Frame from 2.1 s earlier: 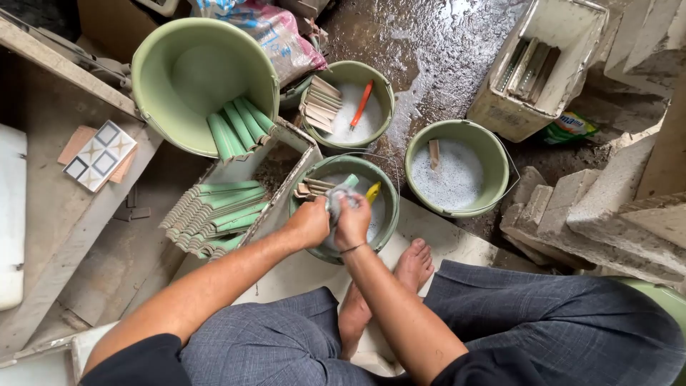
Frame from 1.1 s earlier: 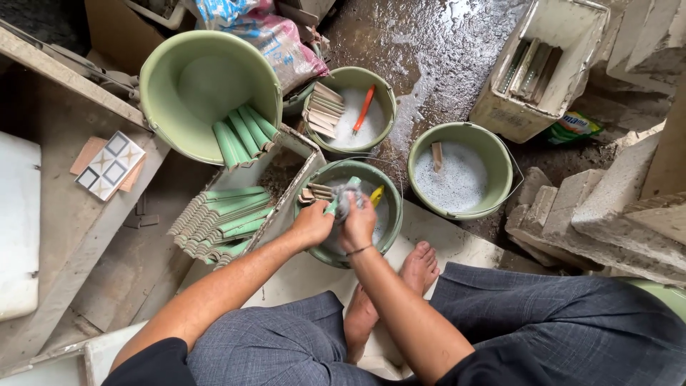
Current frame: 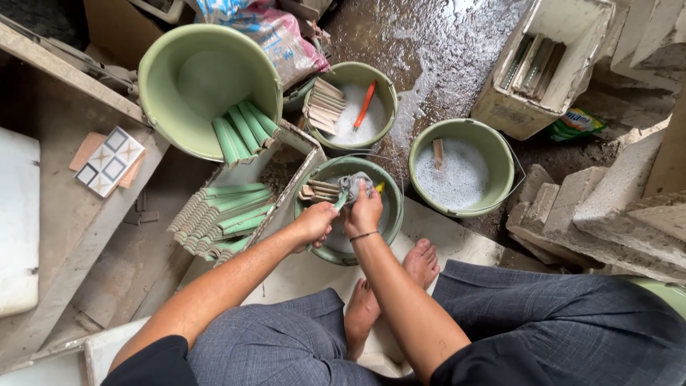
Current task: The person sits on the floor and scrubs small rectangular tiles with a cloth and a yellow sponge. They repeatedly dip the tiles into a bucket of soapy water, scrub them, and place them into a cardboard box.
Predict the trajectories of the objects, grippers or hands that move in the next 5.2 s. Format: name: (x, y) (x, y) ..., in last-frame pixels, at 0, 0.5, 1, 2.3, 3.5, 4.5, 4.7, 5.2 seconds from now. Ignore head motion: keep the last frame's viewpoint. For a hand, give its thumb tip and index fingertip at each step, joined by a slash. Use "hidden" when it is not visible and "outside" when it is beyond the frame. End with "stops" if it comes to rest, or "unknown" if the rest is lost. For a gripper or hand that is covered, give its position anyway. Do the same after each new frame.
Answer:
grey scrubbing cloth: (357, 187) (356, 191) (343, 200) (347, 194) (357, 182) (341, 205) (354, 186) (340, 200)
narrow green tile with tan back: (340, 203) (340, 204) (338, 202) (333, 208) (336, 207) (332, 216) stops
right hand: (364, 178)/(364, 181) (359, 182)/(361, 185) (345, 191)/(350, 192) (350, 186)/(355, 187) (362, 173)/(363, 176) (343, 195)/(348, 198) (360, 178)/(360, 180) (344, 191)/(346, 194)

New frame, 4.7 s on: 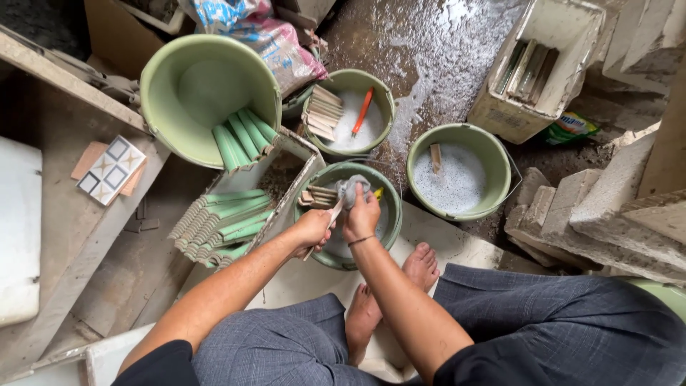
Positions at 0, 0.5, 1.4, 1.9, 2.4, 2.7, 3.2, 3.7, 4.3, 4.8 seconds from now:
grey scrubbing cloth: (353, 190) (339, 203) (344, 196) (363, 184) (365, 185) (358, 192) (357, 189) (345, 204) (352, 211) (357, 200)
narrow green tile with tan back: (333, 216) (329, 217) (330, 217) (342, 206) (340, 209) (338, 212) (336, 210) (340, 206) (325, 162) (349, 208)
left hand: (330, 212)/(336, 226) (326, 211)/(335, 221) (332, 208)/(337, 218) (335, 218)/(338, 229) (338, 226)/(335, 238) (341, 224)/(337, 235) (337, 226)/(337, 232) (334, 189)/(328, 197) (318, 133)/(326, 138) (335, 222)/(347, 227)
right hand: (359, 181)/(359, 183) (344, 194)/(346, 197) (348, 188)/(350, 190) (367, 176)/(370, 180) (369, 175)/(370, 178) (361, 182)/(365, 183) (360, 181)/(365, 183) (341, 200)/(353, 195) (344, 209)/(355, 203) (357, 191)/(364, 189)

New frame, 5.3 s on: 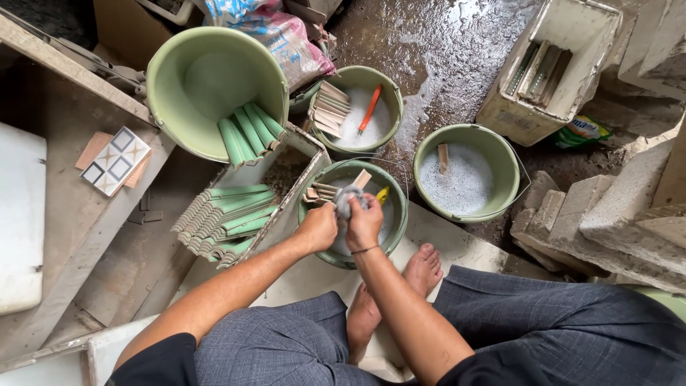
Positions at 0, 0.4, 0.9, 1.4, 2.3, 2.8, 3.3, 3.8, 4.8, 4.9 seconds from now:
grey scrubbing cloth: (349, 199) (352, 195) (362, 188) (359, 186) (348, 195) (349, 201) (354, 194) stops
left hand: (334, 219)/(330, 218) (335, 218)/(332, 217) (332, 219)/(331, 222) (336, 219)/(344, 222) (331, 219)/(339, 219) (330, 221)/(337, 225) (329, 231)/(329, 220) (332, 227)/(336, 211) (333, 216)/(330, 217) (332, 217)/(329, 219)
right hand: (350, 196)/(360, 195) (352, 190)/(361, 191) (368, 182)/(375, 185) (368, 180)/(369, 184) (357, 188)/(354, 192) (356, 193)/(355, 195) (355, 185)/(362, 189) (361, 185)/(360, 190) stops

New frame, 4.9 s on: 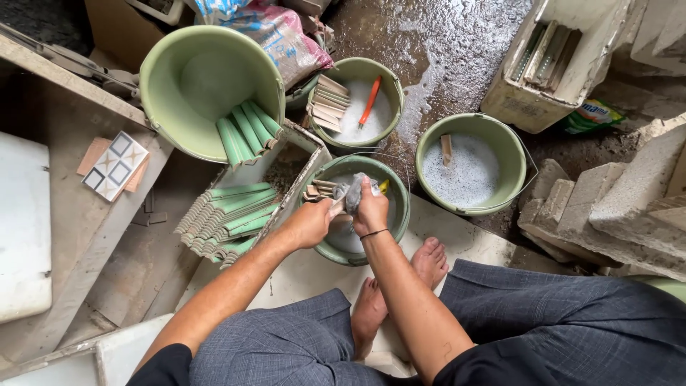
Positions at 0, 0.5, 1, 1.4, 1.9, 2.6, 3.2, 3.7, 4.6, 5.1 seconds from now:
grey scrubbing cloth: (357, 190) (357, 190) (361, 191) (365, 194) (372, 194) (354, 217) stops
narrow green tile with tan back: (337, 206) (339, 196) (339, 196) (342, 197) (340, 197) (342, 170) (341, 178) (464, 119) (461, 153) (460, 153)
left hand: (331, 215)/(328, 216) (323, 207)/(332, 199) (318, 210)/(333, 198) (320, 210)/(337, 197) (321, 211)/(329, 204) (317, 176)/(329, 169) (328, 192)/(338, 188) (341, 207)/(338, 209) (342, 220)/(343, 212) (341, 221)/(342, 213)
right hand: (363, 177)/(360, 183) (368, 172)/(362, 175) (366, 173)/(364, 175) (374, 181)/(367, 182) (370, 180)/(376, 182) (344, 192)/(347, 175) (374, 145)/(366, 149) (490, 79)/(484, 79) (480, 166)/(479, 172) (484, 163)/(483, 163)

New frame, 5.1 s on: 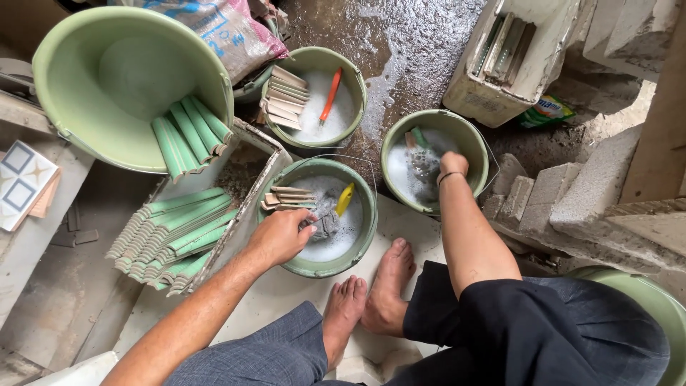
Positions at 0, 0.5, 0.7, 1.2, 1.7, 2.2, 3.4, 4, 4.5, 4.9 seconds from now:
grey scrubbing cloth: (325, 222) (325, 222) (325, 222) (325, 222) (323, 211) (330, 195) (334, 197) (328, 197) (340, 191) (330, 198)
narrow tile strip with tan back: hidden hidden hidden hidden (278, 195) (313, 202) (320, 206) (310, 202) (326, 206) (317, 213)
left hand: (311, 231)/(311, 220) (304, 228)/(306, 219) (303, 223)/(303, 215) (284, 209)/(292, 207) (295, 220)/(288, 219) (307, 195)/(308, 186) (326, 209)/(321, 198) (304, 220)/(306, 203) (320, 219)/(324, 203) (312, 223)/(311, 209)
right hand: (448, 156)/(447, 156) (446, 144)/(449, 142) (436, 156)/(430, 156) (416, 127)/(416, 122) (334, 215)/(331, 203) (331, 200)/(326, 181) (334, 199)/(334, 183) (333, 190)/(330, 174) (335, 188)/(339, 176) (322, 198)/(321, 185)

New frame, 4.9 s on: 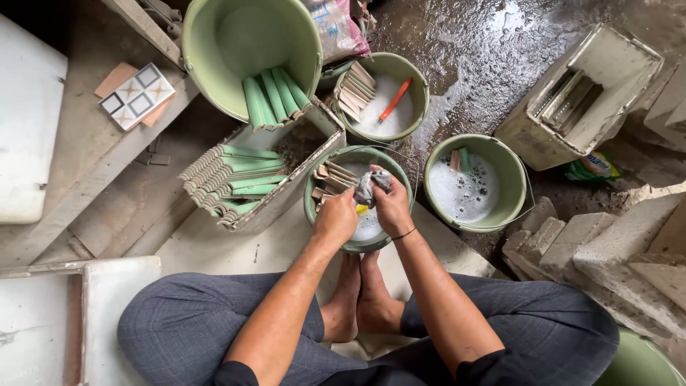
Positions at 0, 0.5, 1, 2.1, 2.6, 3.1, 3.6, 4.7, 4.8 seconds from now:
grey scrubbing cloth: (372, 186) (368, 188) (372, 186) (366, 192) (359, 194) (358, 193) (365, 190) (345, 201) (344, 201)
narrow tile strip with tan back: (358, 194) (356, 195) (364, 186) (366, 178) (361, 179) (360, 180) (364, 181) (332, 174) (324, 171)
left hand: (352, 201)/(353, 190) (348, 204)/(350, 193) (354, 216)/(354, 202) (350, 209)/(348, 207) (344, 208)/(343, 202) (344, 209)/(344, 199) (352, 211)/(349, 209) (332, 173)/(332, 184) (324, 171)/(326, 182)
right hand: (365, 183)/(367, 172) (362, 183)/(368, 170) (370, 180)/(371, 177) (362, 184)/(365, 182) (356, 186)/(358, 183) (355, 186)/(359, 181) (362, 182)/(366, 176) (342, 207)/(348, 164) (341, 204)/(343, 165)

